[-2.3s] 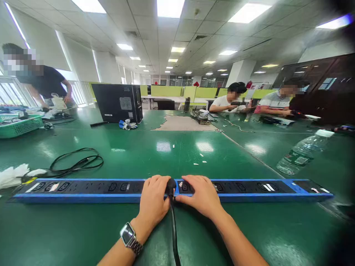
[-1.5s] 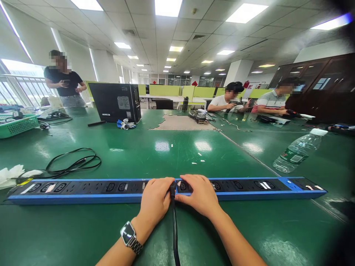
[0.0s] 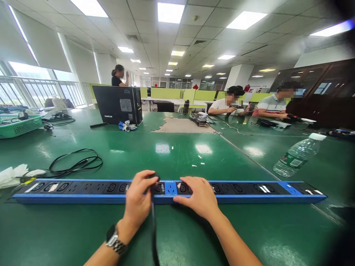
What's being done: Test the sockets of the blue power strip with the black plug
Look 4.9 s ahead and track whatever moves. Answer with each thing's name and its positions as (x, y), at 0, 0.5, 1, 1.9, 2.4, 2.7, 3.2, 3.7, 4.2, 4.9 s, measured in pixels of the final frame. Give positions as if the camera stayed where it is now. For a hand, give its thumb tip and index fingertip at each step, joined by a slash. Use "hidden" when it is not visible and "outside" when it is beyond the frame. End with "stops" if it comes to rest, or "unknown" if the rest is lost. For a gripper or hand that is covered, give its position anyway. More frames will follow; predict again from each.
black plug with cord: (154, 182) (126, 185) (128, 187) (131, 190) (169, 187) (170, 187) (173, 189) (201, 184) (214, 187) (215, 188)
left hand: (150, 183)/(156, 179) (129, 188)/(131, 185) (131, 188)/(134, 186) (130, 191)/(136, 190) (170, 186)/(174, 185) (167, 187)/(175, 186) (166, 193)/(177, 191) (199, 184)/(207, 180) (203, 188)/(214, 187) (204, 191)/(217, 191)
right hand: (174, 197)/(180, 179) (174, 197)/(179, 179) (174, 197)/(179, 179) (174, 197)/(180, 179) (173, 198)/(179, 179) (174, 198)/(179, 179) (183, 189)/(182, 178) (228, 169)/(217, 173) (227, 169)/(216, 174) (224, 169)/(214, 175)

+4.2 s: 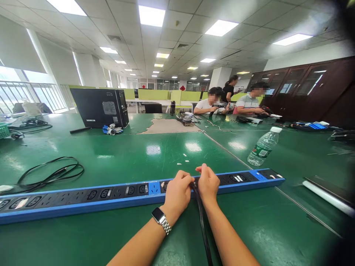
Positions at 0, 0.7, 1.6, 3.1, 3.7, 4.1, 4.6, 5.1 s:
black plug with cord: (194, 183) (194, 183) (155, 163) (155, 190) (153, 189) (95, 173) (104, 186) (107, 187)
left hand: (185, 185)/(194, 183) (186, 188)/(197, 186) (161, 165)/(160, 158) (155, 190)/(160, 182) (154, 189)/(158, 181) (101, 173)/(98, 164) (108, 185)/(107, 177) (112, 189)/(112, 181)
right hand: (204, 165)/(197, 171) (202, 165)/(195, 172) (198, 167)/(193, 174) (195, 167)/(192, 175) stops

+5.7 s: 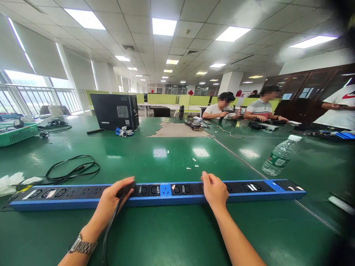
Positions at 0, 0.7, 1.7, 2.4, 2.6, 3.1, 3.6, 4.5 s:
black plug with cord: (127, 188) (130, 189) (129, 190) (127, 187) (131, 188) (161, 188) (166, 189) (166, 188)
left hand: (132, 190)/(133, 181) (134, 190)/(134, 182) (134, 191)/(135, 183) (134, 189)/(131, 181) (139, 190)/(136, 181) (167, 188)/(163, 181) (169, 189)/(168, 182) (163, 199)/(162, 180)
right hand: (205, 173)/(202, 180) (204, 173)/(201, 180) (204, 173)/(201, 180) (203, 173)/(201, 181) (203, 173)/(201, 181) (203, 173)/(201, 180) (203, 173)/(201, 181) (170, 192)/(167, 186)

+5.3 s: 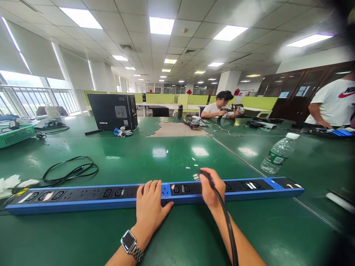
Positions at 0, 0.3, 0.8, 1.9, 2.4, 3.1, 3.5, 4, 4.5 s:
black plug with cord: (204, 176) (201, 181) (200, 184) (201, 186) stops
right hand: (199, 175)/(198, 170) (199, 180)/(195, 178) (195, 185)/(192, 181) (195, 185)/(195, 180) (196, 186)/(195, 180) (195, 187)/(195, 180) (194, 188)/(200, 180) stops

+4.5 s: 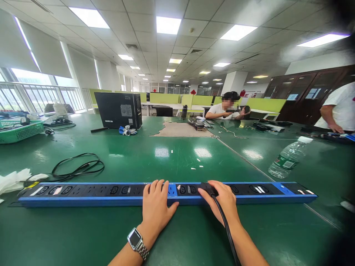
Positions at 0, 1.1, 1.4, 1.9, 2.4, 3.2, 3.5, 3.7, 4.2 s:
black plug with cord: (209, 189) (163, 187) (168, 189) (173, 189) (171, 190) (155, 183) (123, 188) (128, 190) (135, 190)
left hand: (174, 200)/(169, 182) (166, 187)/(164, 179) (169, 190)/(170, 181) (173, 191)/(175, 182) (172, 190)/(174, 181) (157, 183)/(155, 174) (129, 187)/(126, 181) (135, 188)/(133, 181) (138, 190)/(140, 180)
right hand: (200, 188)/(206, 184) (188, 194)/(190, 185) (196, 190)/(195, 186) (195, 190)/(192, 188) (192, 191)/(190, 191) (192, 191)/(191, 185) stops

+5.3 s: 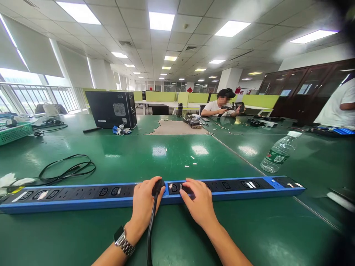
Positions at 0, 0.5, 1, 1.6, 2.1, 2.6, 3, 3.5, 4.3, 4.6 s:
black plug with cord: (158, 187) (164, 189) (168, 191) (205, 186) (200, 185) (195, 187) (197, 189) stops
left hand: (162, 187)/(161, 180) (163, 192)/(165, 179) (163, 194)/(166, 184) (168, 198)/(170, 186) (167, 198)/(170, 189) (166, 198)/(170, 193) (163, 196)/(167, 193) (164, 197)/(168, 193) (165, 198)/(169, 193) (166, 199)/(169, 193)
right hand: (183, 190)/(182, 186) (181, 191)/(181, 187) (168, 200)/(171, 190) (200, 179)/(199, 180) (192, 181)/(194, 179) (191, 186)/(191, 181) (191, 188)/(193, 180) (197, 193)/(198, 181) (194, 196)/(193, 183) (191, 188)/(197, 180)

